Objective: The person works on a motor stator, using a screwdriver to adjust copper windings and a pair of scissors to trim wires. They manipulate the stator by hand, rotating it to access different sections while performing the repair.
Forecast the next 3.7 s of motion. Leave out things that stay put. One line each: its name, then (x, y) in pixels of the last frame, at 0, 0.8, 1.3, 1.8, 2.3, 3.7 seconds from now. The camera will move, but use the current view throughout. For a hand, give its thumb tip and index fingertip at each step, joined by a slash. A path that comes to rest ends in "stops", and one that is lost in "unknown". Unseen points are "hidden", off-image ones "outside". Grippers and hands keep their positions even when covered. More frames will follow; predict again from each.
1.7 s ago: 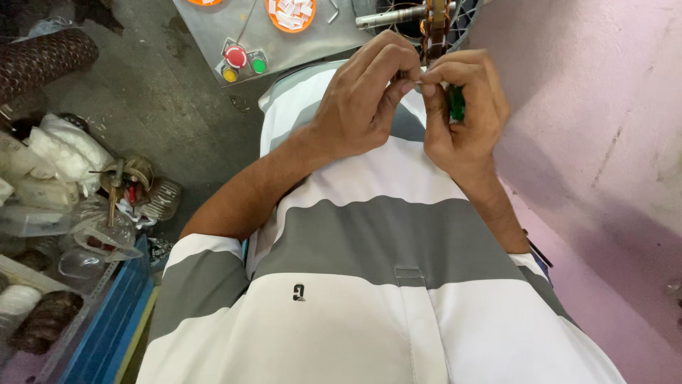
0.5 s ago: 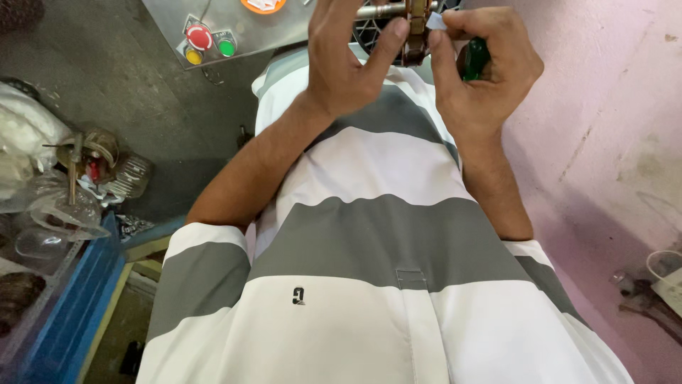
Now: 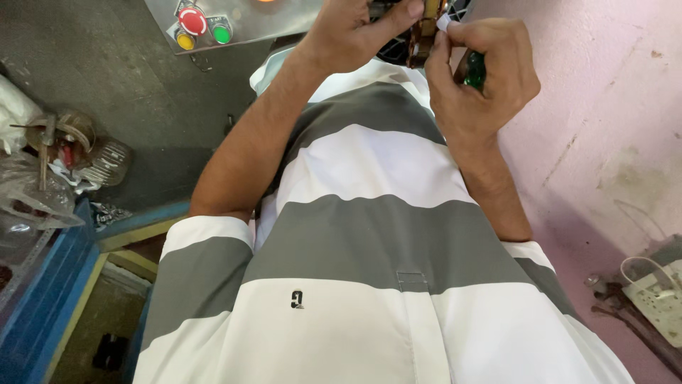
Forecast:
copper-wound motor stator: (424, 23) (424, 10) (428, 11) (418, 10) (429, 3) outside
green-handled screwdriver: (473, 70) outside outside outside outside (492, 60)
small white insulation paper piece: (443, 21) (438, 11) (439, 19) (428, 14) (431, 14) hidden
left hand: (416, 9)/(412, 11) (424, 6)/outside (424, 69)/outside (418, 61)/(419, 12) (421, 59)/outside (441, 10)/outside
right hand: (442, 30)/(454, 31) (442, 9)/outside (442, 4)/outside (436, 2)/outside (446, 4)/outside (456, 20)/(544, 62)

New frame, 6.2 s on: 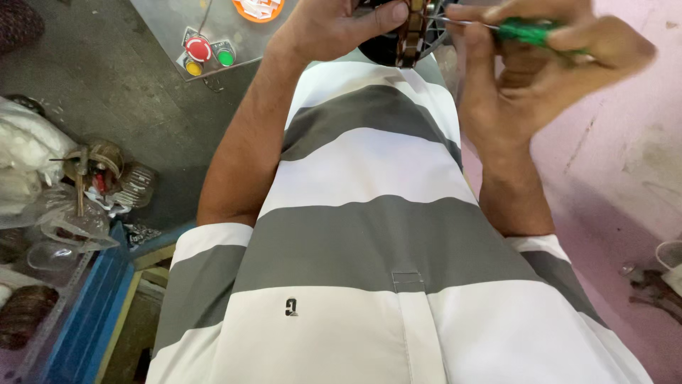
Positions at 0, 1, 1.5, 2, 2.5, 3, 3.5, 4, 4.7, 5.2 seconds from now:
copper-wound motor stator: (411, 23) (394, 39) (443, 51) (443, 51) (443, 51) (443, 51) (443, 51) (443, 51) outside (417, 1)
green-handled screwdriver: (517, 32) (493, 56) (632, 52) (523, 73) (444, 84) (452, 96) (467, 75) (462, 78) (476, 59) (468, 64)
small white insulation paper piece: hidden hidden hidden hidden (387, 65) (412, 80) (429, 66) (425, 53) (442, 10) (434, 13)
left hand: (397, 16)/(390, 9) (397, 32)/(418, 5) outside outside (374, 63)/(371, 43) (403, 77)/(402, 73) (419, 76)/(423, 53) (418, 61)/(420, 39) outside outside
right hand: (476, 24)/(565, 7) (447, 40)/(507, 41) (603, 27)/outside (492, 62)/(523, 32) (392, 76)/(407, 55) (420, 70)/(429, 70) (443, 60)/(446, 52) (421, 54)/(441, 42) (440, 14)/(457, 10) (434, 21)/(447, 18)

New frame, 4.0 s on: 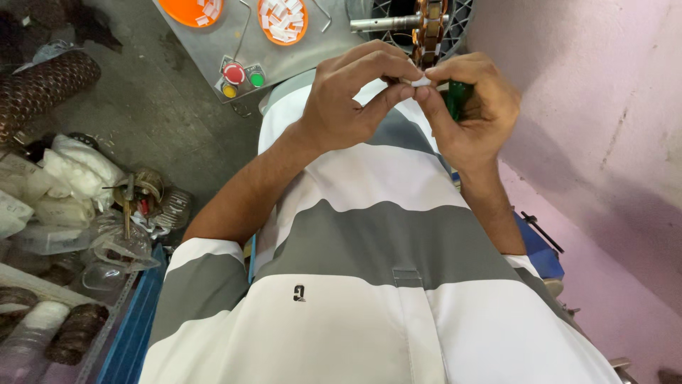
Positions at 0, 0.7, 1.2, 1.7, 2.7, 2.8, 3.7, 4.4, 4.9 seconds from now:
copper-wound motor stator: (429, 26) (418, 43) (417, 48) (411, 54) (410, 58) (410, 58) (414, 53) (409, 60) (407, 58)
green-handled screwdriver: (456, 100) (469, 83) (463, 88) (458, 68) (469, 31) (465, 31) (473, 38) (464, 45) (466, 42)
small white insulation paper piece: (421, 81) (435, 46) (429, 48) (422, 45) (423, 56) (416, 57) (426, 55) (422, 66) (413, 66)
left hand: (415, 88)/(414, 71) (406, 39)/(403, 17) (406, 39)/(405, 30) (402, 40)/(404, 39) (410, 101)/(417, 39) (411, 101)/(414, 45) (411, 100)/(420, 29) (403, 110)/(424, 20) (405, 104)/(423, 25)
right hand: (419, 82)/(434, 71) (434, 49)/(447, 45) (430, 54)/(439, 52) (439, 61)/(430, 49) (430, 52)/(438, 35) (423, 52)/(433, 34) (429, 51)/(437, 40) (421, 61)/(432, 51) (418, 62)/(431, 53)

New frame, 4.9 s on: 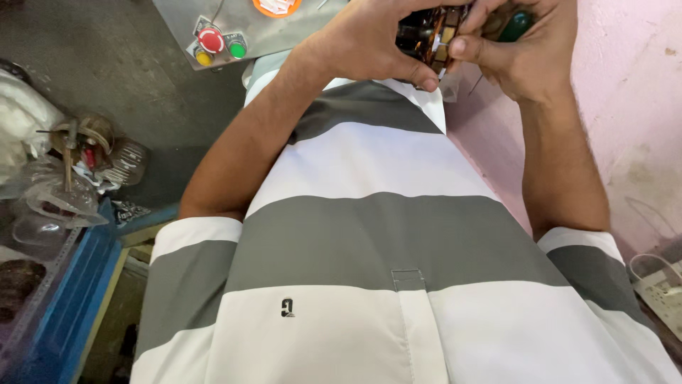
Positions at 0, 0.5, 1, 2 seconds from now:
copper-wound motor stator: (439, 37) (445, 40) (444, 45) (464, 16)
green-handled screwdriver: (513, 29) (519, 24) (516, 26) (570, 23)
left hand: (428, 91)/outside (442, 35)/(458, 9) (442, 38)/(463, 12) (446, 15)/outside
right hand: (453, 44)/(470, 36) (459, 32)/(479, 26) (461, 36)/(479, 30) (539, 16)/outside

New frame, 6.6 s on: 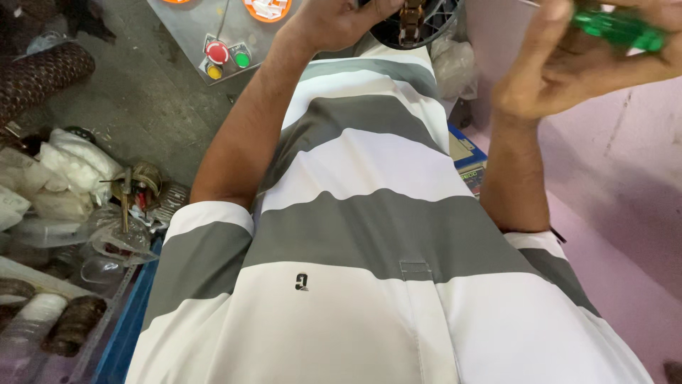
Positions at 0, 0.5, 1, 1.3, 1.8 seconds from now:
green-handled screwdriver: (607, 27) (425, 52) (441, 17) (473, 32) (444, 88)
small white insulation paper piece: hidden hidden hidden (321, 5) (391, 68)
right hand: (544, 8)/(605, 3) outside outside (436, 18)/outside (404, 62)/(409, 59)

